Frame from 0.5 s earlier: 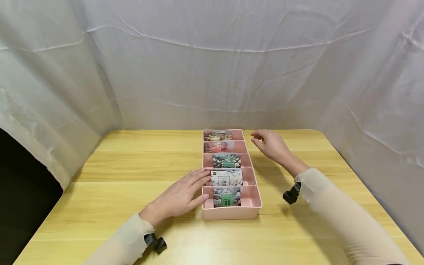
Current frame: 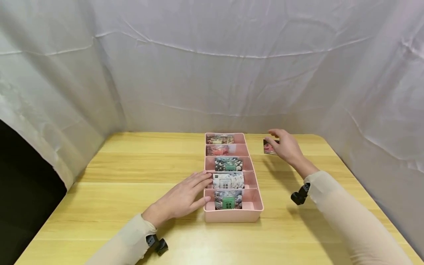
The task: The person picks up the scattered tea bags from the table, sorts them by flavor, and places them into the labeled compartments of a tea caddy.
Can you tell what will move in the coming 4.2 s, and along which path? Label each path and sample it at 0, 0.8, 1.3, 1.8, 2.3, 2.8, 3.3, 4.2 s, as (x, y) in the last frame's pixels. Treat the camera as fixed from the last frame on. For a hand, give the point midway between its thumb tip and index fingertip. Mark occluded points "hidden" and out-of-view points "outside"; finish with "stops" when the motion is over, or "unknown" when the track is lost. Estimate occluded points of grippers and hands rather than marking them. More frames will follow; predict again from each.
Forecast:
right hand: (268, 135) (274, 137) (278, 142) (278, 145) (276, 147) (275, 148) (275, 152) (278, 151)

